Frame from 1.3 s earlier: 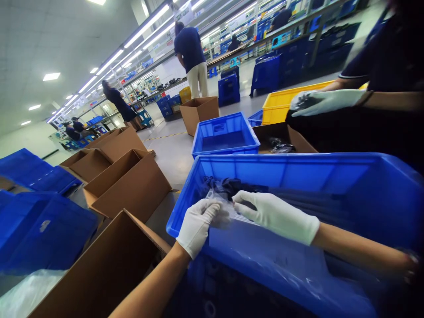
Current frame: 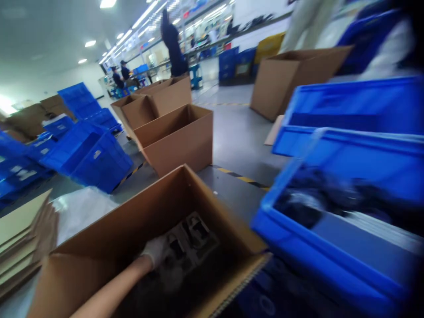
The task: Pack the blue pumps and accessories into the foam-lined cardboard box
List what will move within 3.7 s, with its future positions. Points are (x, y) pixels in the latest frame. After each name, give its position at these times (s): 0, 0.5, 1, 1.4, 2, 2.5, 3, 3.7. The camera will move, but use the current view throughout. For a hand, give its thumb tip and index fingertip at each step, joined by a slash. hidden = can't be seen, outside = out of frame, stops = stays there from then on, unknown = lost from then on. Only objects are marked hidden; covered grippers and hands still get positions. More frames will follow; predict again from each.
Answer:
left hand: (173, 237)/(171, 232) (251, 200)/(258, 184) (371, 221)/(362, 215) (390, 244)/(371, 233) (391, 246)/(384, 241) (381, 246)/(385, 241) (400, 252)/(404, 248) outside

